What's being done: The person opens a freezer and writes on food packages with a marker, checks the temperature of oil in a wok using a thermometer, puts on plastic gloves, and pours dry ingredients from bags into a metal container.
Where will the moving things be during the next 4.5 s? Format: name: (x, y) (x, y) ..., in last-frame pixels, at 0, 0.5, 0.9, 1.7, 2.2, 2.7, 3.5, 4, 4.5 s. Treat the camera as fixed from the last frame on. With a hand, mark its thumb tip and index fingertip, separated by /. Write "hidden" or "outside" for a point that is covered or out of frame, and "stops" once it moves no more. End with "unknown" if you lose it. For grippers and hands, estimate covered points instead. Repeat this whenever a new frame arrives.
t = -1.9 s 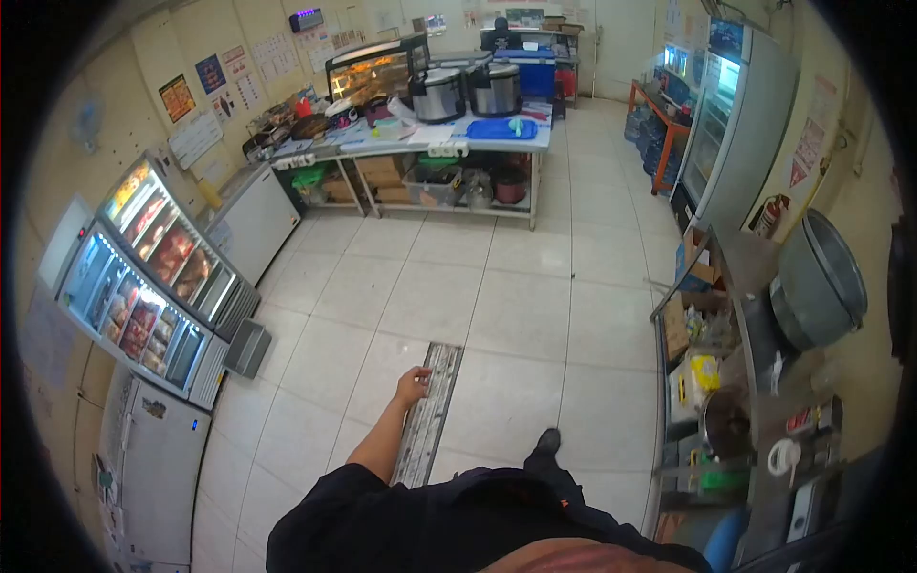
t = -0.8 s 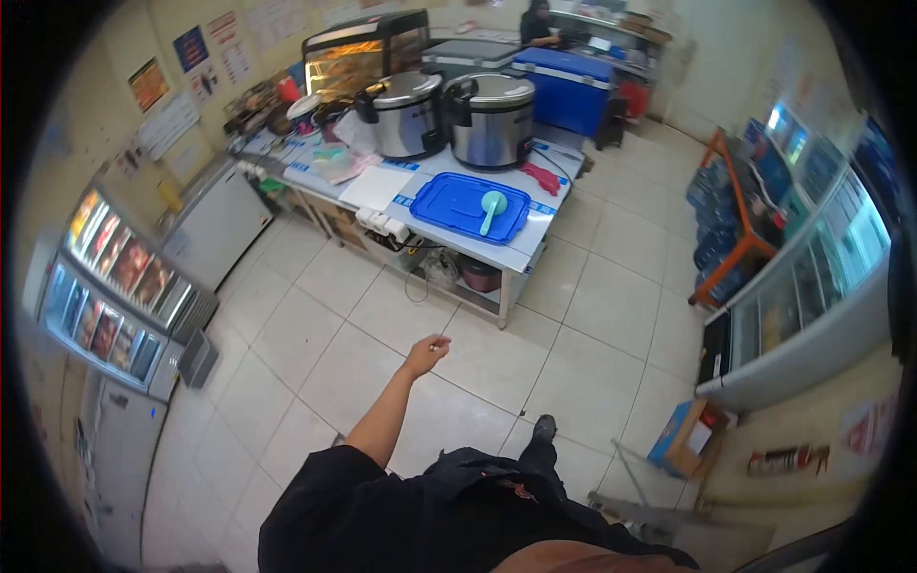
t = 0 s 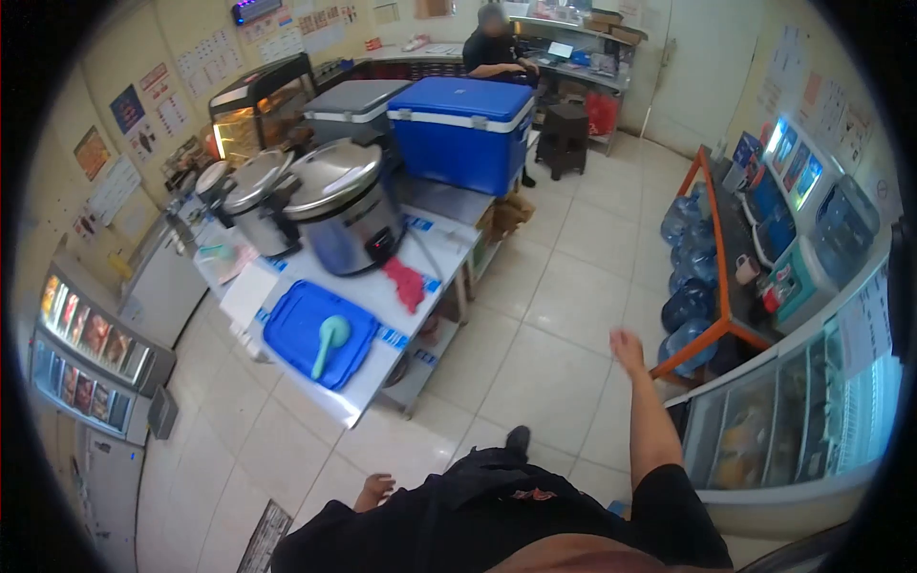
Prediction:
left hand: (394, 478)/(396, 476) (529, 270)/(526, 267) (549, 268)/(546, 270) (584, 156)/(582, 159) (579, 119)/(573, 121) (542, 62)/(538, 62) (493, 44)/(490, 44) (488, 53)/(486, 55) (483, 34)/(482, 36)
right hand: (615, 332)/(614, 338) (654, 423)/(654, 428) (667, 244)/(665, 249) (679, 215)/(681, 219) (601, 100)/(601, 103) (578, 89)/(579, 90) (585, 88)/(583, 93) (579, 68)/(584, 71) (550, 42)/(554, 44)

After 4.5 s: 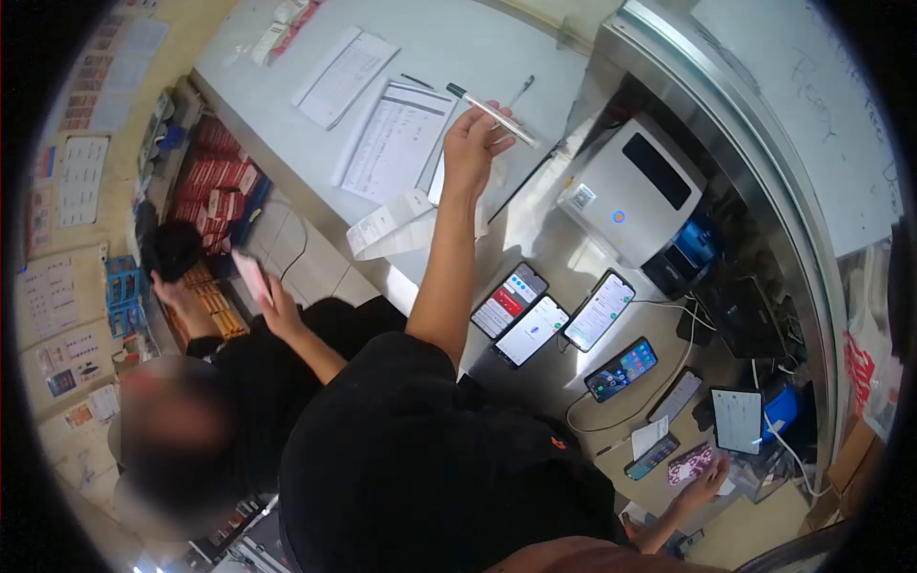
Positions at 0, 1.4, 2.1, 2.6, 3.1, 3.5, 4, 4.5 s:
white marker pen: (493, 115) outside outside outside outside outside outside hidden
left hand: (495, 115)/(497, 108) outside outside outside outside outside outside outside
right hand: (718, 461)/(726, 454) outside outside outside outside outside outside (328, 558)/(331, 556)

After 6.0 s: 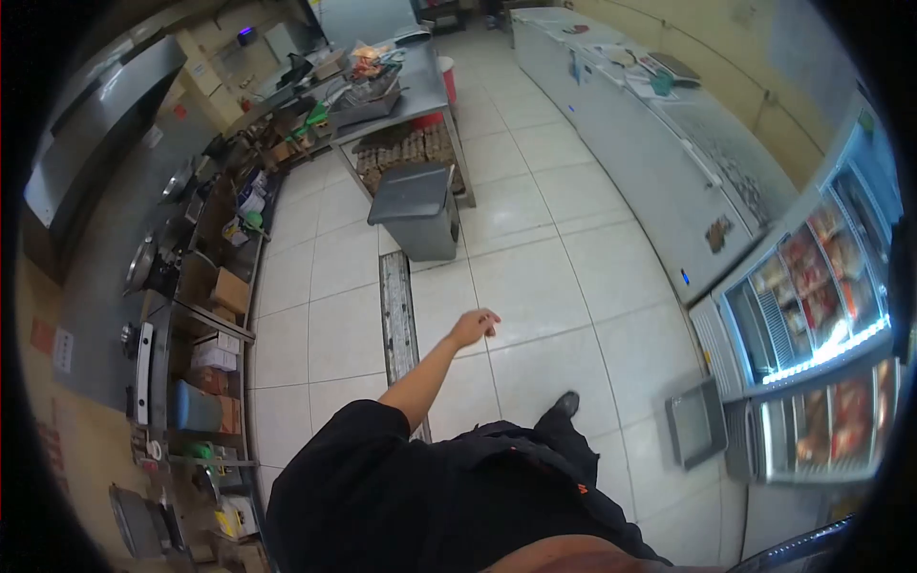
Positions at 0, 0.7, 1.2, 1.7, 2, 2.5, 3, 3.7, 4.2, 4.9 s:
white marker pen: hidden (696, 196) (701, 177) (751, 117) (783, 87) (775, 143) (762, 190) (754, 217) stops
chest freezer lid: (728, 155) (728, 155) (728, 147) (735, 97) (749, 86) (775, 113) (771, 124) stops
left hand: (494, 327)/(497, 327) (530, 275)/(529, 282) (618, 128)/(618, 126) (613, 138)/(617, 142) (653, 110)/(657, 111) (695, 113)/(694, 104) (700, 118)/(699, 108) stops
right hand: (591, 492)/(590, 493) (696, 202)/(693, 199) (703, 181)/(701, 181) (752, 117)/(755, 118) (782, 87)/(786, 86) (795, 97)/(800, 99) (759, 186)/(761, 189) (751, 211)/(751, 214) stops

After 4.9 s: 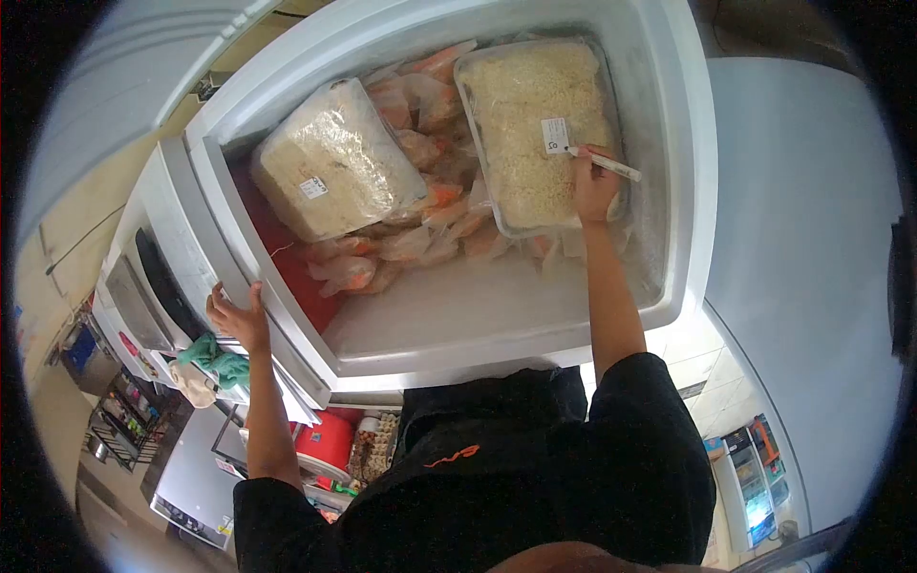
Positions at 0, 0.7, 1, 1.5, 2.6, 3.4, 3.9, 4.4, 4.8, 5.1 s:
white marker pen: (606, 163) (538, 351) (525, 383) (606, 170) (415, 433) (296, 453) (317, 480) (289, 401) (209, 358) (216, 329)
left hand: (260, 281)/(220, 283) (249, 348)/(230, 319) (378, 447)/(350, 424) (414, 454)/(421, 453) (393, 470)/(390, 458) (283, 471)/(282, 460) (312, 506)/(325, 493) (291, 453)/(298, 445) (219, 400)/(212, 397) (229, 370)/(224, 364)
right hand: (581, 152)/(582, 149) (509, 376)/(506, 355) (480, 428)/(475, 403) (586, 174)/(585, 161) (391, 488)/(390, 478) (274, 498)/(276, 487) (305, 543)/(305, 531) outside unknown

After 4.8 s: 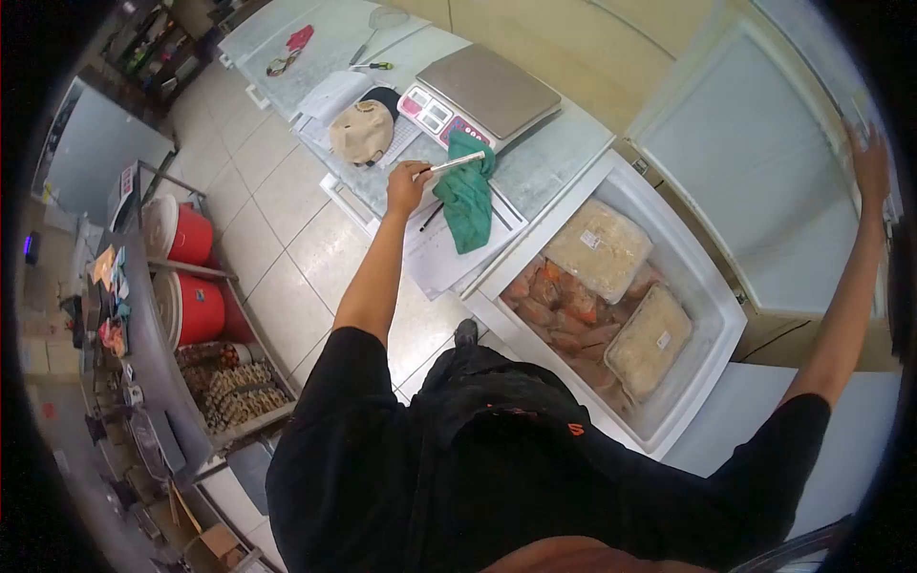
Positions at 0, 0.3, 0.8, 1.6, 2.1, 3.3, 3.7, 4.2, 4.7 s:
chest freezer lid: (759, 165) (770, 181) (733, 224) (555, 421) (555, 421) hidden hidden hidden hidden
left hand: (432, 176)/(429, 167) (435, 185)/(434, 178) (388, 297)/(386, 293) (428, 518)/(423, 504) outside outside outside (200, 529)/(207, 529) (166, 503)/(168, 500)

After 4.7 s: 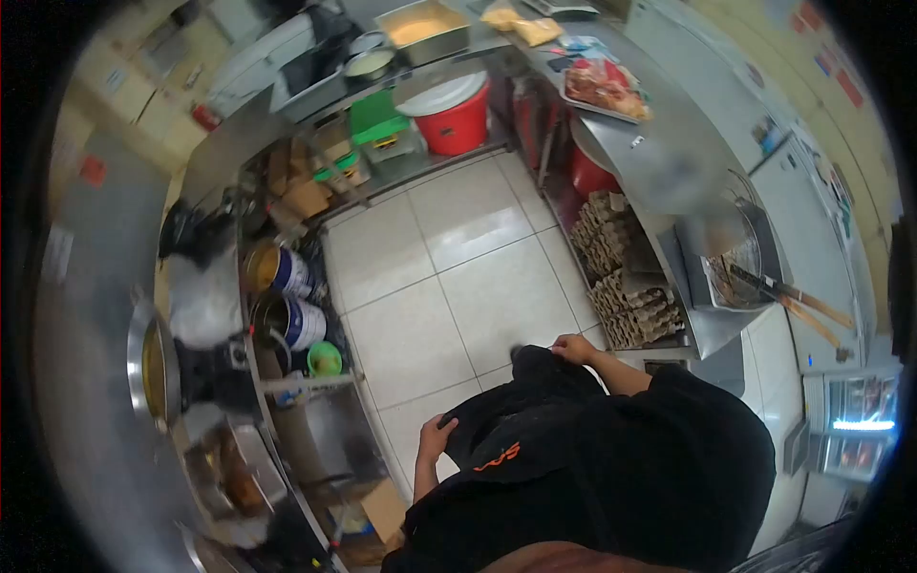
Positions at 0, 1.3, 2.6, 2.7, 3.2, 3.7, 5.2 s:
blue packet of plastic gloves: (577, 46) (577, 46) (584, 30) (580, 18) (604, 17) (585, 30) (585, 30)
clear plastic glove: hidden hidden (562, 29) (567, 19) (578, 17) (582, 25) (574, 9)
left hand: (459, 422)/(455, 417) (426, 108)/(430, 108) (548, 25)/(550, 25) (556, 25)/(558, 23) (582, 28)/(582, 22) (576, 25)/(580, 24) (582, 24)/(587, 17)
right hand: (555, 351)/(558, 348) (537, 63)/(559, 63) (568, 23)/(570, 26) (574, 11)/(575, 15) (585, 6)/(585, 9) (602, 21)/(604, 22) (576, 2)/(574, 0)

